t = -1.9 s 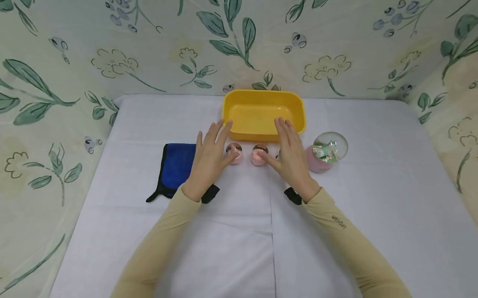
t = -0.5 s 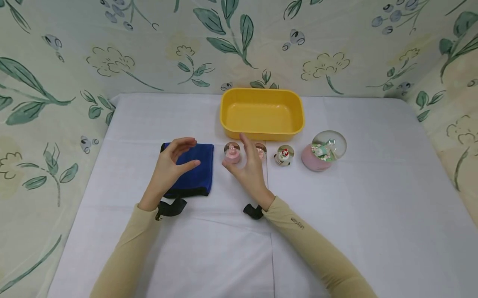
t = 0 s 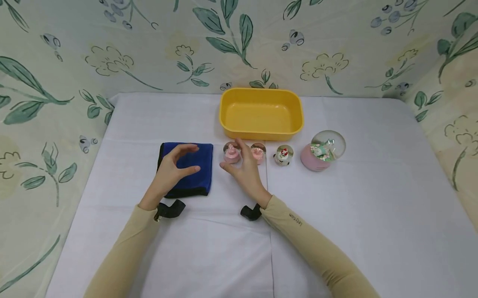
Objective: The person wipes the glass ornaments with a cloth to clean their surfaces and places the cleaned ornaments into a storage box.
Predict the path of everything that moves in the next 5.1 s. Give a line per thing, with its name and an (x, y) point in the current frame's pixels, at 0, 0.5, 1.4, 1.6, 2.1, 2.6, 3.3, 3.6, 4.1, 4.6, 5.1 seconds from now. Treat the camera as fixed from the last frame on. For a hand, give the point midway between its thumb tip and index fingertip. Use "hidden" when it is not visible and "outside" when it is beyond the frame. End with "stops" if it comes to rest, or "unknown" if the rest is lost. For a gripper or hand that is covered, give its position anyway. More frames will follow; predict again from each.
blue cloth with black trim: (185, 170) (185, 170) (185, 169) (186, 169) (186, 170) (190, 162) (224, 152) (235, 153) (243, 149) (263, 155) (265, 159)
small snow globe with pink faceted base: (232, 152) (232, 152) (232, 153) (232, 154) (230, 155) (233, 150) (266, 139) (273, 139) (274, 143) (272, 148) (276, 152)
left hand: (201, 157) (204, 163) (206, 170) (206, 171) (204, 170) (198, 158) (217, 145) (224, 141) (227, 137) (248, 141) (264, 152)
right hand: (232, 150) (233, 151) (235, 156) (235, 156) (232, 156) (235, 150) (268, 141) (277, 141) (283, 143) (281, 147) (285, 152)

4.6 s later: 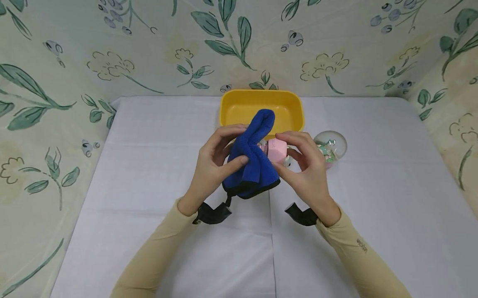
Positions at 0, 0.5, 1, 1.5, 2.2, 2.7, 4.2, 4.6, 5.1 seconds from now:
blue cloth with black trim: (252, 159) (255, 163) (252, 166) (255, 165) (257, 167) (258, 167) (252, 168) stops
small snow globe with pink faceted base: (270, 150) (272, 154) (272, 158) (273, 161) (274, 163) (275, 165) (268, 163) stops
left hand: (246, 143) (262, 154) (262, 158) (266, 167) (267, 167) (268, 170) (259, 165) stops
right hand: (279, 149) (283, 154) (283, 162) (281, 157) (286, 165) (284, 158) (281, 166) (278, 159) (278, 163)

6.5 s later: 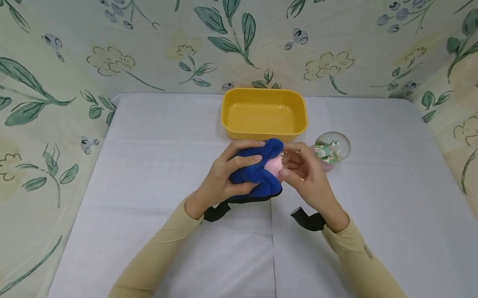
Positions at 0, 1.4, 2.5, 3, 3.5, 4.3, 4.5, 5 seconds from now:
blue cloth with black trim: (255, 171) (251, 172) (255, 167) (243, 160) (242, 159) (246, 165) stops
small snow globe with pink faceted base: (272, 166) (269, 168) (273, 165) (277, 160) (285, 151) (295, 159) (291, 159) (281, 162)
left hand: (265, 172) (259, 167) (264, 172) (249, 159) (245, 157) (249, 163) (253, 164) (255, 161)
right hand: (282, 161) (277, 173) (284, 164) (289, 156) (290, 151) (292, 158) (288, 162) (288, 164)

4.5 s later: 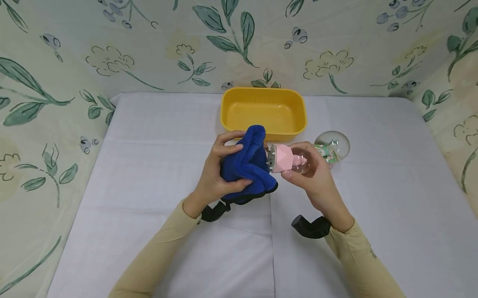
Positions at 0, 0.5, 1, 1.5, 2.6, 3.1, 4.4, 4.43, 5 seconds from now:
blue cloth with black trim: (247, 166) (248, 164) (251, 168) (256, 171) (252, 169) (246, 170) (249, 172) stops
small snow globe with pink faceted base: (290, 159) (280, 162) (271, 165) (274, 168) (268, 162) (265, 161) (267, 164) stops
left hand: (251, 164) (253, 161) (255, 165) (265, 176) (261, 172) (252, 162) (256, 166) (257, 167) (259, 170)
right hand: (287, 161) (287, 164) (283, 170) (283, 167) (282, 156) (277, 161) (277, 166) (278, 166) (280, 160)

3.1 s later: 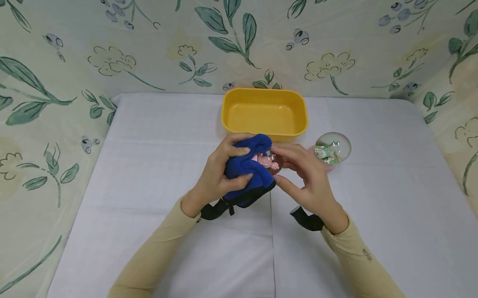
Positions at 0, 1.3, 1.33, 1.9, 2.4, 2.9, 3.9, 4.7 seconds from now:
blue cloth with black trim: (247, 171) (250, 173) (251, 174) (252, 174) (250, 175) (252, 177) (257, 177) (258, 176)
small snow globe with pink faceted base: (267, 162) (268, 165) (269, 166) (270, 165) (269, 169) (272, 167) stops
left hand: (254, 163) (258, 167) (258, 168) (261, 170) (258, 170) (258, 169) (262, 169) (266, 176)
right hand: (279, 162) (279, 167) (279, 167) (281, 161) (279, 171) (278, 167) (283, 163) (284, 169)

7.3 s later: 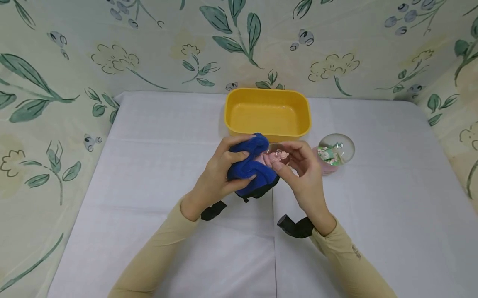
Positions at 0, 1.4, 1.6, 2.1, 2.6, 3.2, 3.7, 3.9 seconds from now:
blue cloth with black trim: (251, 167) (231, 165) (231, 166) (231, 169) stops
small snow globe with pink faceted base: (274, 158) (269, 112) (262, 106) (252, 95) (248, 94) (246, 98) (241, 102) (239, 103)
left hand: (255, 167) (235, 159) (235, 159) (235, 163) (236, 163) stops
right hand: (282, 152) (276, 102) (269, 94) (257, 85) (251, 84) (248, 91) (243, 93) (242, 95)

